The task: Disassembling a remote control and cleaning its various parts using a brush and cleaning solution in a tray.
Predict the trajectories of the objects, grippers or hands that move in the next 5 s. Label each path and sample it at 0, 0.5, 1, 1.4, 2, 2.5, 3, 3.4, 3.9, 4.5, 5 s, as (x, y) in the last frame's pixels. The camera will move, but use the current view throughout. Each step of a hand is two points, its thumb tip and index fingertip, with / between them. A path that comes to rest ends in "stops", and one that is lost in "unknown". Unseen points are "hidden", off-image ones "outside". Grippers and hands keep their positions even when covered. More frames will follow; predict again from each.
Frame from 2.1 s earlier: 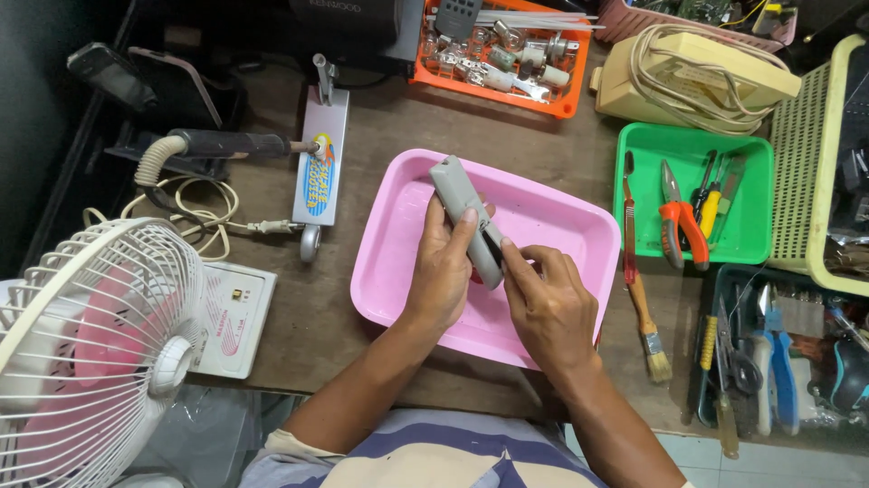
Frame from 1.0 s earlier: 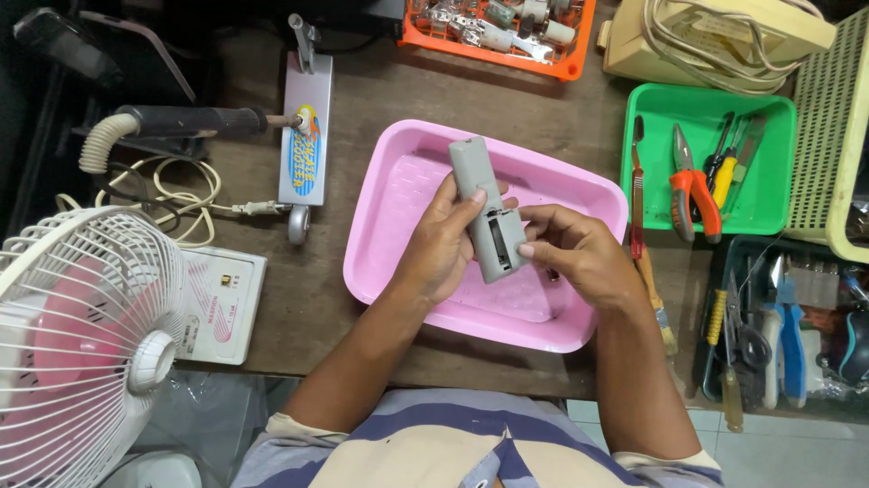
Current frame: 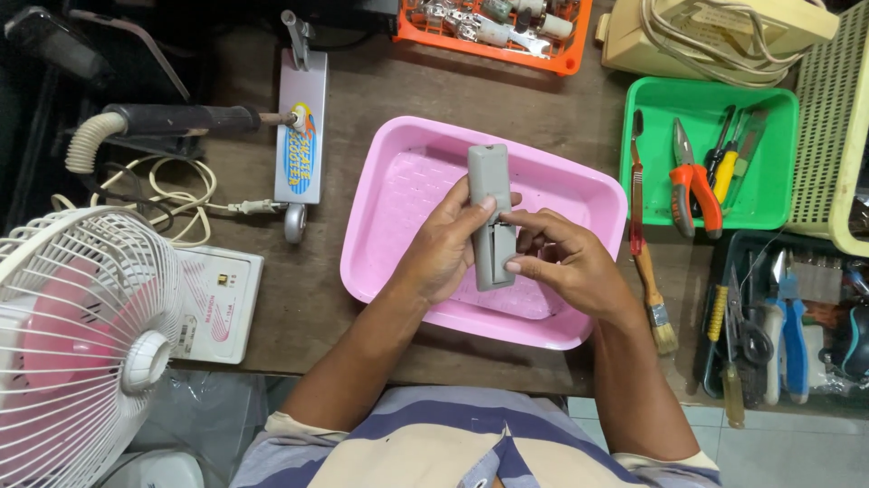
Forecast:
light grey remote control: (490, 217) (488, 217) (489, 216) (504, 216) (502, 213) (483, 237) (463, 232) (498, 204) (501, 192) (522, 204) (557, 255)
grey battery cover: (504, 253) (506, 254) (499, 254) (502, 262) (502, 260) (491, 278) hidden hidden hidden hidden hidden
left hand: (491, 202)/(499, 175) (484, 200)/(494, 174) (489, 200)/(496, 170) (531, 252)/(513, 172) (523, 242)/(513, 177) (456, 184)/(472, 191) (434, 185)/(450, 138) (493, 239)/(533, 209) (482, 219)/(509, 188) (499, 228)/(529, 201) (537, 276)/(558, 272)
right hand: (506, 264)/(501, 214) (509, 267)/(507, 219) (504, 271)/(504, 219) (511, 275)/(540, 188) (511, 278)/(546, 190) (496, 302)/(519, 217) (515, 300)/(498, 247) (546, 265)/(529, 247) (587, 251)/(576, 265) (558, 251)/(552, 262) (600, 229)/(599, 192)

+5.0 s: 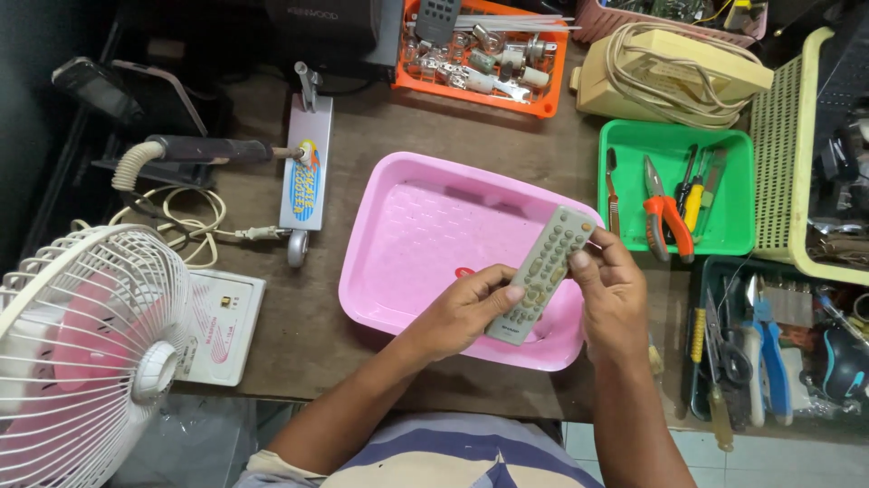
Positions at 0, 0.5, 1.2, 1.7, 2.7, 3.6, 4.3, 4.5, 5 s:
light grey remote control: (542, 275) (547, 252) (495, 171) outside outside (445, 165) (421, 124) (420, 123) (432, 126)
dark grey remote control: (437, 16) (437, 16) (437, 16) (437, 16) (437, 16) (437, 16) outside outside outside
left hand: (523, 292)/(543, 289) (530, 310)/(520, 255) (453, 214)/(453, 190) (429, 217)/(437, 217) (430, 217)/(439, 216) (385, 165)/(363, 145) (372, 114)/(371, 96) (369, 116)/(369, 97) (361, 119)/(369, 89)
right hand: (580, 252)/(579, 218) (587, 241)/(585, 220) (508, 210)/(499, 183) outside outside (485, 168)/(461, 164) outside outside (472, 1)/outside

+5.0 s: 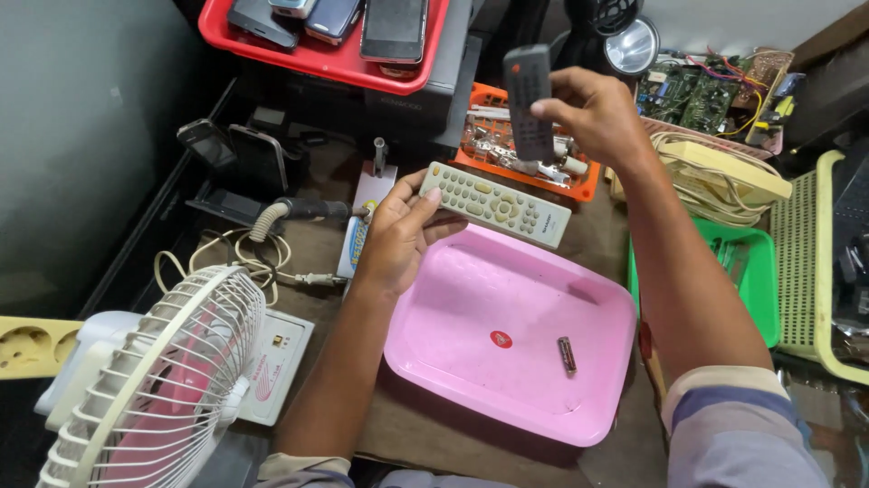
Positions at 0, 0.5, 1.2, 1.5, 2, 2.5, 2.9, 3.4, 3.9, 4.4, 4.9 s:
light grey remote control: (494, 205) (484, 189) (491, 185) (492, 186) (501, 190) (501, 191) (503, 188) (503, 188) (506, 189) stops
dark grey remote control: (530, 104) (504, 223) (508, 217) hidden hidden hidden hidden hidden hidden hidden hidden
left hand: (436, 194)/(442, 169) (425, 186)/(425, 166) (439, 178)/(437, 160) (451, 179)/(443, 166) (472, 198)/(449, 173) (469, 207)/(449, 170) (469, 203)/(451, 170) (467, 203)/(448, 171) (469, 200)/(452, 168) (463, 221)/(448, 191) (429, 272)/(439, 237)
right hand: (537, 108)/(536, 89) (505, 200)/(489, 187) (531, 218)/(524, 159) (537, 221)/(535, 176) (547, 226)/(547, 179) (540, 228)/(547, 180) (545, 221)/(552, 172) (547, 221)/(550, 178) (548, 222)/(555, 181) (605, 211)/(610, 207) (602, 305)/(603, 284)

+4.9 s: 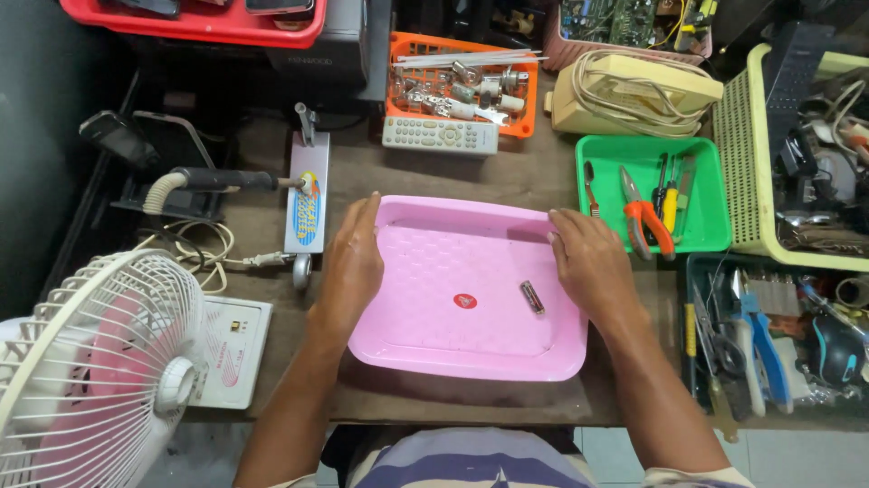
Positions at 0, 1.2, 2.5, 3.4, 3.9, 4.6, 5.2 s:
light grey remote control: (440, 136) (440, 136) (425, 145) (378, 167) (353, 171) (353, 173) (340, 172)
pink plastic tray: (468, 287) (470, 318) stops
left hand: (372, 231)/(376, 195) (616, 466)/(607, 344) (434, 158)/(419, 162) (394, 176)/(372, 169) (367, 183)/(334, 168) (360, 205)/(328, 159) (355, 204)/(315, 155)
right hand: (552, 236)/(551, 215) (633, 290)/(552, 259) (477, 136)/(488, 131) (415, 174)/(421, 190) (383, 204)/(389, 219) (380, 193)/(377, 166) (366, 182)/(371, 156)

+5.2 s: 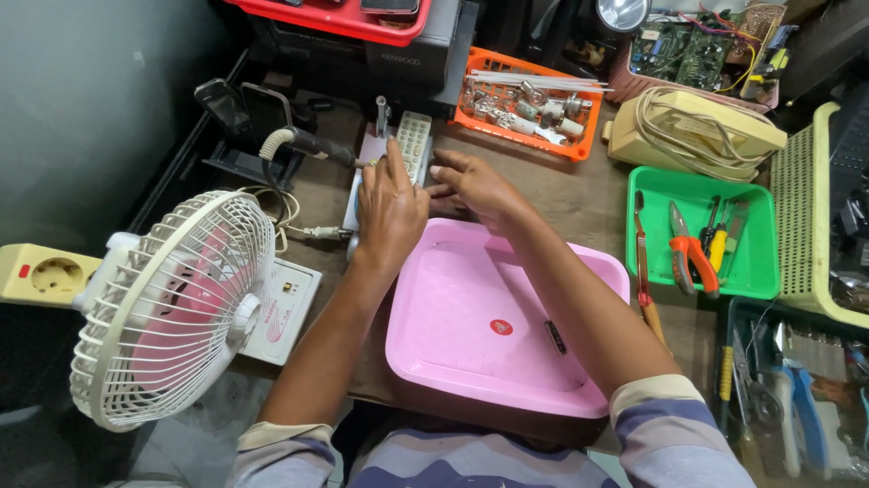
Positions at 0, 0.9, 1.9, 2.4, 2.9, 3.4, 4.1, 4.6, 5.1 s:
left hand: (416, 191)/(391, 140) (417, 213)/(384, 162) (424, 210)/(384, 162) (447, 277)/(428, 233) (514, 281)/(525, 269) (564, 309)/(622, 320) (475, 235)/(484, 225) (467, 237)/(479, 229) (470, 241)/(479, 231)
right hand: (431, 171)/(436, 151) (425, 176)/(432, 161) (440, 179)/(445, 152) (626, 299)/(634, 283) (619, 316)/(622, 295) (615, 357)/(584, 285) (792, 290)/(792, 278) outside outside

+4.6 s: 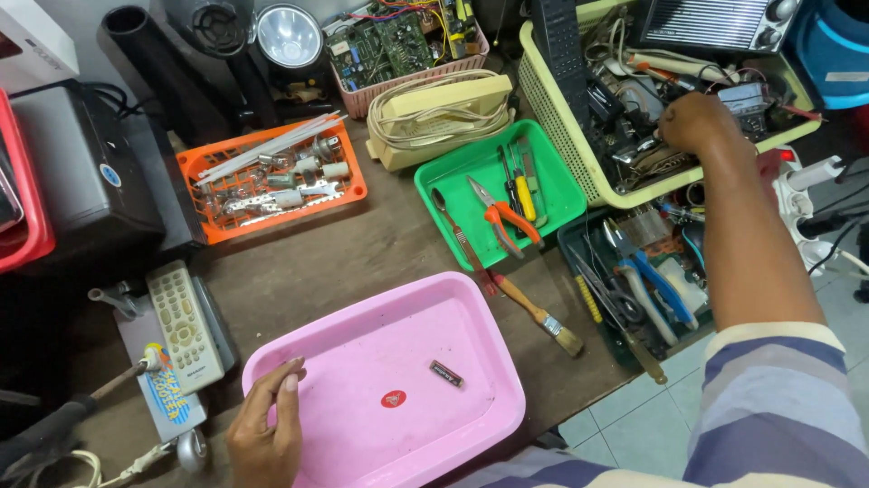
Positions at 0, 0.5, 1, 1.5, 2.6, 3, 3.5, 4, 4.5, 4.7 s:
small black plastic device with a clear end: (641, 144) (635, 148) (663, 122) (644, 136) (640, 145) (543, 255) (418, 407) (370, 418) (329, 416) (328, 415)
left hand: (289, 380)/(297, 361) (295, 382)/(299, 362) (292, 381)/(300, 362) (293, 382)/(301, 365) (296, 385)/(303, 363) (394, 393)/(398, 358) (396, 382)/(406, 337) (366, 391)/(376, 357) (328, 396)/(337, 376) (327, 394)/(339, 378)
right hand: (663, 122)/(673, 143) (637, 135)/(654, 124) (666, 102)/(665, 95) (657, 120)/(655, 116) (651, 148)/(659, 111) (565, 237)/(540, 226) (454, 356)/(419, 352) (426, 371)/(402, 365) (531, 331)/(548, 304) (544, 331)/(562, 323)

